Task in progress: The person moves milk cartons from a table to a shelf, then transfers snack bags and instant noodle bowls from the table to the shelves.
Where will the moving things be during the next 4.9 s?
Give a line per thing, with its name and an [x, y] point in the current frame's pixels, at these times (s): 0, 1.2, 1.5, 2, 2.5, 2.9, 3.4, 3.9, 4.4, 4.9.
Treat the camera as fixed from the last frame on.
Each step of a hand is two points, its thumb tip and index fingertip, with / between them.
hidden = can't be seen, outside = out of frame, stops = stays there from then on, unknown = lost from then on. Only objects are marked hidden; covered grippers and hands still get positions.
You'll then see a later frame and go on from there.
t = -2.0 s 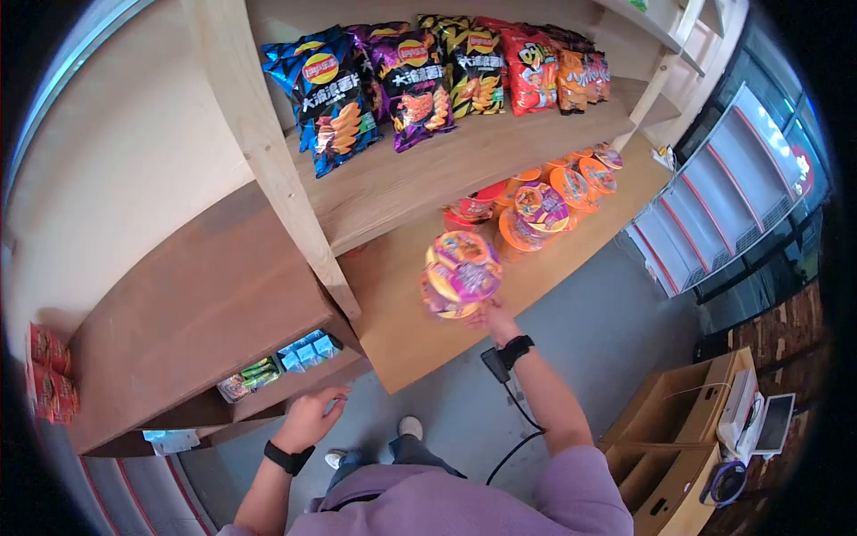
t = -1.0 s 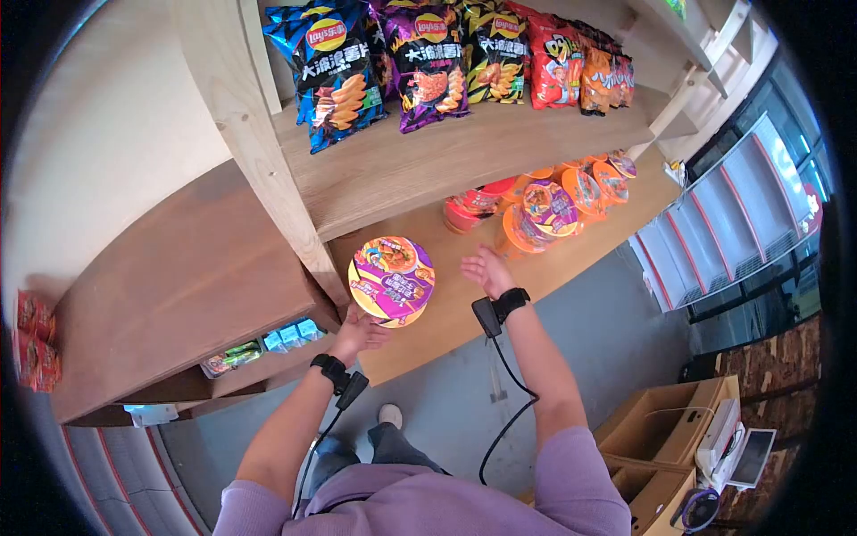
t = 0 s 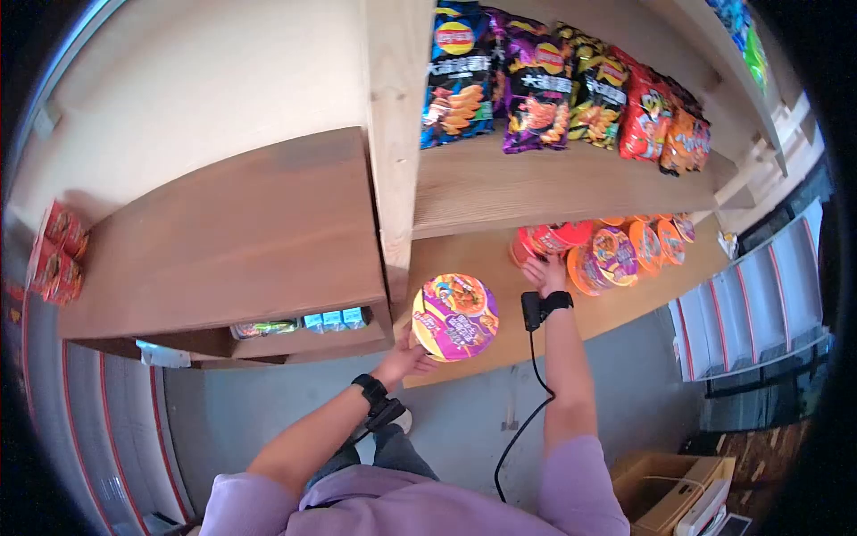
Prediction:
stack of two purple noodle bowls: [454, 318] [387, 405] [250, 437] [146, 464] [96, 434] [49, 307] [78, 246] [109, 201] stops
stack of two red noodle bowls: [546, 243] [568, 372] [373, 382] [49, 277] [70, 226] stops
left hand: [427, 341]/[423, 332] [340, 417]/[346, 383] [219, 451]/[219, 414] [139, 486]/[131, 467] [96, 458]/[93, 450] [47, 345]/[51, 335] [69, 284]/[71, 272] [76, 294]/[87, 281] [99, 381]/[108, 370] [151, 402]/[159, 400]
right hand: [550, 251]/[543, 252] [544, 381]/[534, 377] [374, 359]/[358, 355] [70, 280]/[72, 270] [83, 225]/[86, 221] [72, 221]/[83, 211] [81, 249]/[90, 249] [113, 201]/[122, 194] [108, 261]/[118, 252] [172, 403]/[175, 405]

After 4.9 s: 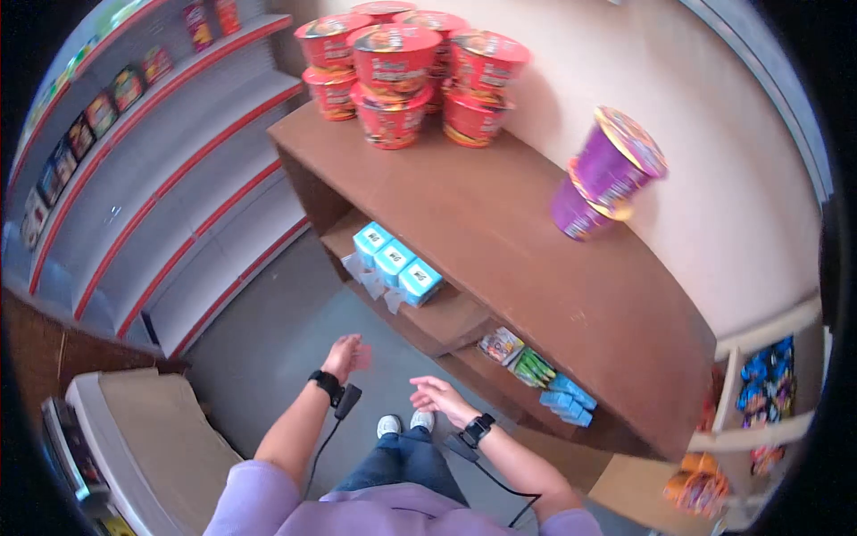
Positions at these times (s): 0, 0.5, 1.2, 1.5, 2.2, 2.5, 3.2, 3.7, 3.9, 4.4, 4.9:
three light blue tissue packs: [395, 264] [395, 264] [393, 279] [383, 278] [297, 324] [216, 292] [96, 227] [92, 240] stops
left hand: [356, 336]/[361, 336] [344, 261]/[344, 255] [368, 267]/[366, 248] [362, 255]/[367, 250] [254, 356]/[263, 336] [189, 347]/[184, 319] [85, 262]/[89, 256] [77, 252]/[69, 249] [89, 249]/[77, 236] [103, 254]/[89, 236] [245, 286]/[258, 280]
right hand: [421, 386]/[412, 383] [421, 297]/[426, 297] [426, 298]/[435, 301] [421, 298]/[424, 302] [326, 368]/[328, 373] [254, 322]/[265, 304] [107, 219]/[115, 210] [90, 220]/[104, 204] [95, 224]/[102, 200] [147, 209]/[149, 199] [310, 395]/[313, 386]

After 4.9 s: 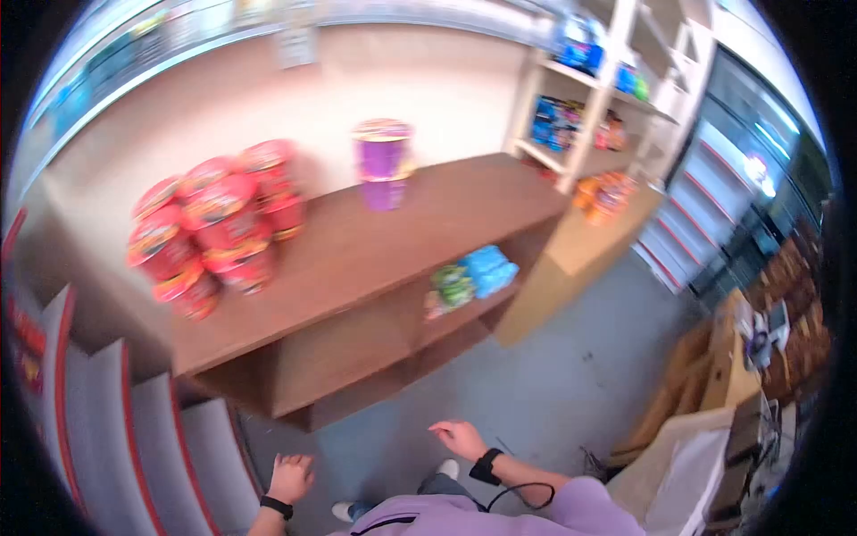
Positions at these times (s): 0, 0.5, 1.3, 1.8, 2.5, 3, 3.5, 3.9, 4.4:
stack of two red noodle bowls: hidden hidden hidden hidden hidden [591, 212] [608, 247] [584, 268] [474, 223]
stack of two red noodle bowls: hidden hidden hidden hidden hidden [566, 217] [588, 241] [581, 308] [533, 385]
left hand: [316, 476]/[314, 462] [532, 378]/[536, 372] [591, 248]/[592, 244] [565, 223]/[553, 219] [539, 205]/[530, 208] [567, 223]/[559, 225] [590, 257]/[574, 253] [597, 326]/[575, 328] [554, 396]/[535, 393]
right hand: [440, 434]/[432, 432] [602, 404]/[597, 399] [599, 246]/[594, 243] [556, 191]/[552, 193] [570, 200]/[566, 201] [594, 218]/[588, 216] [601, 252]/[592, 251] [574, 270]/[561, 270] [487, 222]/[480, 230]

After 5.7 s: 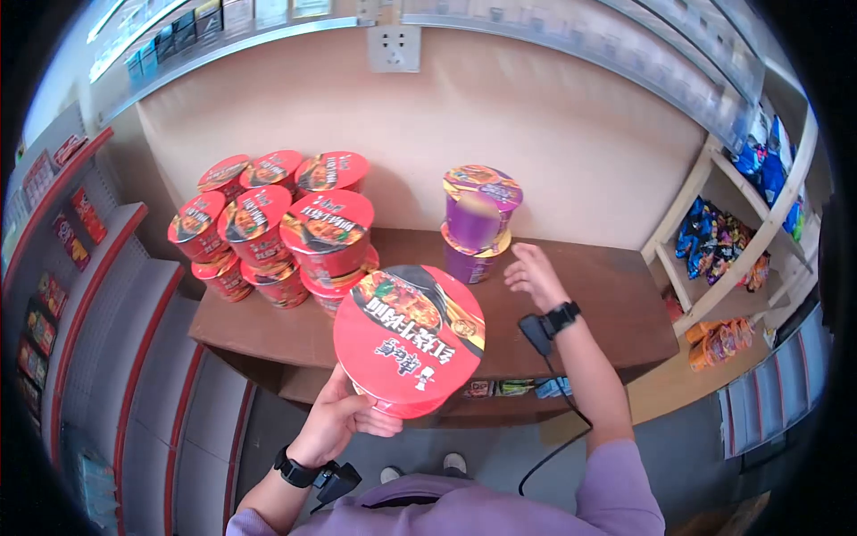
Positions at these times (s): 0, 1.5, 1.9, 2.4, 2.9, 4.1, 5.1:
stack of two red noodle bowls: [408, 339] [417, 204] stops
stack of two red noodle bowls: [685, 320] [685, 320] [685, 320] [685, 320] hidden [678, 399] [405, 256]
left hand: [371, 398]/[371, 366] [445, 292]/[438, 281] [530, 390]/[522, 372] outside [612, 488]/[598, 483] [581, 531]/[572, 521] outside
right hand: [516, 245]/[515, 246] [589, 276]/[574, 266] [682, 365]/[679, 360] [687, 354]/[683, 352] [679, 311]/[673, 311] [695, 403]/[682, 409] [447, 262]/[434, 261]

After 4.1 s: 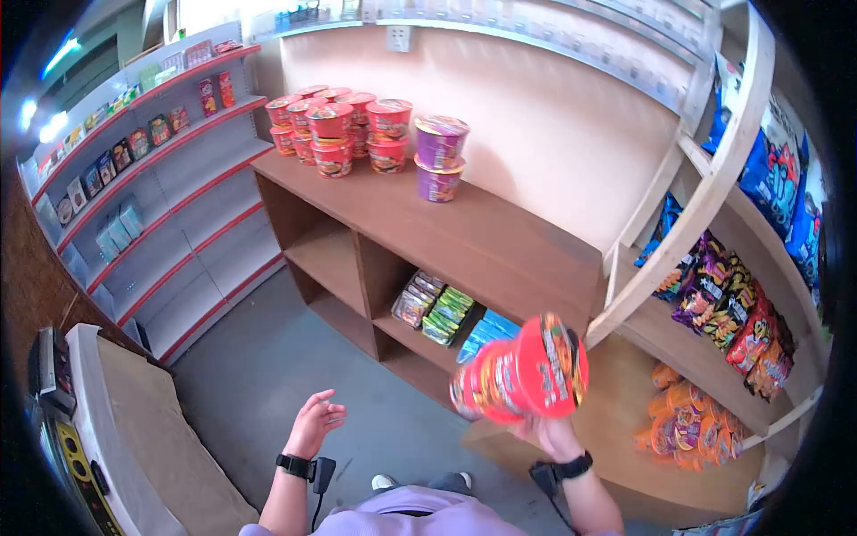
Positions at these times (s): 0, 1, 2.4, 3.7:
stack of two purple noodle bowls: [439, 158] [439, 158] [417, 139] [534, 199]
stack of two red noodle bowls: [521, 374] [369, 151] [373, 152] hidden
left hand: [325, 404]/[332, 393] [238, 340]/[242, 335] [265, 256]/[273, 253] [595, 453]/[598, 455]
right hand: [540, 396]/[523, 396] [383, 155]/[381, 157] [429, 157]/[426, 161] outside

